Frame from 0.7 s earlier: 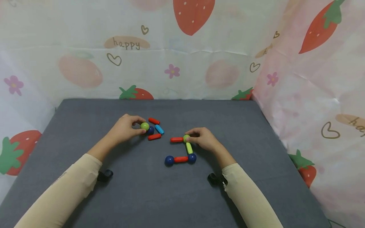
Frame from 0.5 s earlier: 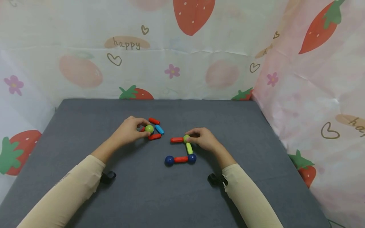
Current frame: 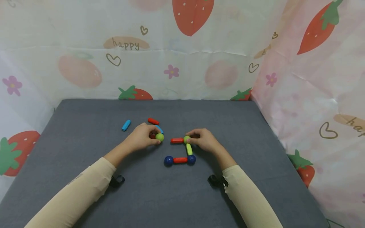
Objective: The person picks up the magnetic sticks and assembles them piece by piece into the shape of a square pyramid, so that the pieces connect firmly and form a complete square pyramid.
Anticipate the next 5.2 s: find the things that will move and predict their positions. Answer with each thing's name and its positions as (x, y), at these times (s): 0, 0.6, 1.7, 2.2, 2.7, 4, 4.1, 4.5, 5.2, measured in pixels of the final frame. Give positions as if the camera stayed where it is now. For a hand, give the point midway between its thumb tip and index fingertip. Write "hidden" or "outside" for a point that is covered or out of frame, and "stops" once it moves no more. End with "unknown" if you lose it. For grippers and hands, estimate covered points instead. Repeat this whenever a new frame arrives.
green magnetic ball: (160, 137) (167, 141) stops
red magnetic stick: (153, 137) (153, 137) (153, 137) (155, 137) (155, 139) (155, 143) (156, 144) (159, 146) (162, 146)
left hand: (160, 137) (167, 140) (162, 137) (155, 134) (156, 137) (156, 142) (157, 143) (159, 145) (162, 145)

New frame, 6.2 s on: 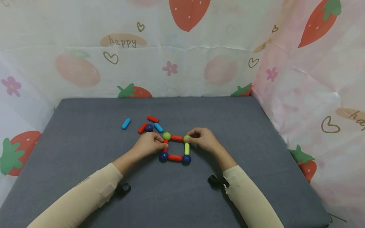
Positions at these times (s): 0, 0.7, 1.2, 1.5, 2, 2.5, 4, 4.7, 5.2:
magnetic stick and ball frame: (176, 148) (177, 148) (176, 149) (172, 149) (167, 150) stops
green magnetic ball: (167, 136) (166, 137) (165, 138) (161, 139) (155, 141) stops
red magnetic stick: (165, 146) (166, 146) (165, 147) (161, 149) (155, 150) stops
blue magnetic stick: (125, 124) (125, 124) (125, 124) (125, 124) (125, 124) (125, 124) (126, 119) (132, 124) (148, 143)
left hand: (165, 142) (164, 150) (164, 154) (161, 156) (156, 157) (145, 145) (129, 121) (135, 126) (150, 143)
right hand: (184, 136) (184, 136) (183, 135) (179, 136) (174, 136) stops

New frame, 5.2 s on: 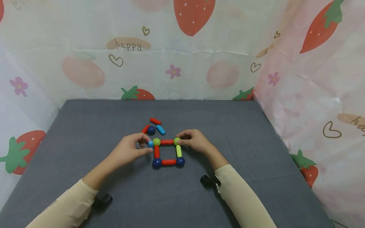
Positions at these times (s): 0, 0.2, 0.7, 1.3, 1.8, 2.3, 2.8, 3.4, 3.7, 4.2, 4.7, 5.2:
magnetic stick and ball frame: (168, 153) (168, 153) (168, 152) (168, 153) (168, 154) (167, 155) (168, 155) (171, 155) (174, 154) stops
green magnetic ball: (157, 142) (157, 142) (157, 142) (155, 144) (154, 146) (152, 149) (152, 151) (155, 154) (158, 158) stops
red magnetic stick: (157, 152) (157, 152) (157, 152) (156, 154) (156, 156) (156, 158) (157, 160) (163, 162) (167, 163) (171, 163) stops
blue magnetic stick: (151, 144) (154, 150) (157, 154) (160, 157) (161, 160) (162, 161) (164, 162) (172, 162) (179, 161) (183, 160) stops
left hand: (152, 145) (156, 150) (159, 154) (161, 157) (153, 146) (154, 146) (154, 149) (156, 151) (159, 155) (159, 151) (146, 128) (147, 127)
right hand: (175, 138) (175, 138) (174, 138) (173, 137) (172, 137) (169, 138) (178, 139) (184, 150) (185, 147) (186, 144) stops

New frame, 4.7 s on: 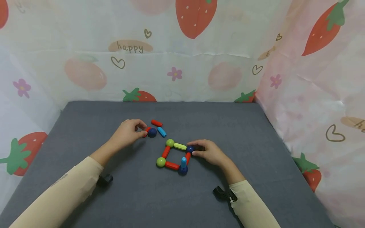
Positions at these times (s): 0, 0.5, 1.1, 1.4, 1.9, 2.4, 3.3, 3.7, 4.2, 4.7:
green magnetic ball: (161, 162) (161, 162) (161, 162) (161, 162) (161, 162) (161, 162) (161, 162) (163, 165) (166, 165) (170, 166)
red magnetic stick: (172, 166) (172, 166) (172, 166) (172, 166) (172, 166) (172, 166) (172, 166) (174, 167) (177, 165) (180, 163)
blue magnetic stick: (184, 162) (184, 162) (184, 162) (184, 162) (184, 162) (184, 162) (184, 162) (186, 162) (188, 158) (191, 154)
red magnetic stick: (147, 130) (147, 130) (146, 129) (143, 128) (145, 128) (156, 143) (162, 154) (162, 156) (164, 160) (168, 161)
left hand: (147, 129) (148, 129) (147, 130) (144, 128) (146, 130) (157, 142) (162, 155) (162, 160) (165, 161) (168, 163)
right hand: (187, 146) (187, 146) (187, 146) (187, 146) (187, 146) (187, 146) (187, 146) (187, 145) (184, 141) (183, 138)

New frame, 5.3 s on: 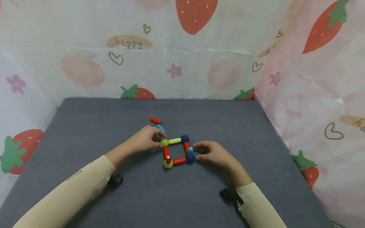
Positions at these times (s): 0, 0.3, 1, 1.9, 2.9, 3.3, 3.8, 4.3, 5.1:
magnetic stick and ball frame: (177, 151) (177, 151) (180, 150) (185, 152) stops
green magnetic ball: (168, 165) (168, 164) (180, 166) (193, 166) stops
red magnetic stick: (180, 161) (180, 161) (188, 157) (196, 154) stops
blue magnetic stick: (190, 151) (191, 151) (196, 145) (198, 140) stops
red magnetic stick: (168, 159) (168, 159) (181, 161) (196, 161) stops
blue magnetic stick: (161, 129) (161, 129) (161, 129) (161, 129) (161, 129) (163, 131) (166, 127) (169, 131) (172, 151)
left hand: (164, 140) (166, 140) (166, 146) (169, 152) (164, 129) (165, 131) (167, 127) (168, 132) (172, 147)
right hand: (191, 150) (189, 152) (191, 148) (194, 143) stops

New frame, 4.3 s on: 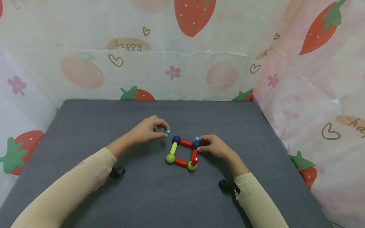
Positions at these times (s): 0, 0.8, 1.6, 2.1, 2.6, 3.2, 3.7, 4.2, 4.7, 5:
green magnetic ball: (192, 166) (192, 166) (194, 164) (196, 159) (196, 158) (195, 158) (195, 157) (195, 154) (195, 150) (194, 149)
red magnetic stick: (194, 154) (194, 154) (194, 151) (191, 149) (191, 148) (191, 148) (190, 148) (189, 146) (187, 144) (186, 143)
blue magnetic stick: (197, 141) (197, 141) (194, 137) (190, 135) (188, 135) (188, 134) (188, 134) (185, 133) (181, 132) (180, 132)
red magnetic stick: (194, 161) (194, 161) (198, 158) (198, 154) (199, 152) (198, 153) (198, 152) (198, 149) (198, 145) (197, 143)
blue magnetic stick: (168, 132) (171, 151) (173, 154) (176, 156) (176, 157) (176, 157) (175, 157) (178, 158) (182, 158) (182, 157)
left hand: (167, 133) (171, 148) (171, 154) (174, 156) (174, 155) (161, 123) (156, 118) stops
right hand: (193, 143) (192, 143) (189, 140) (185, 137) (193, 141) (194, 152) (190, 152) (191, 151) (191, 147) (191, 146)

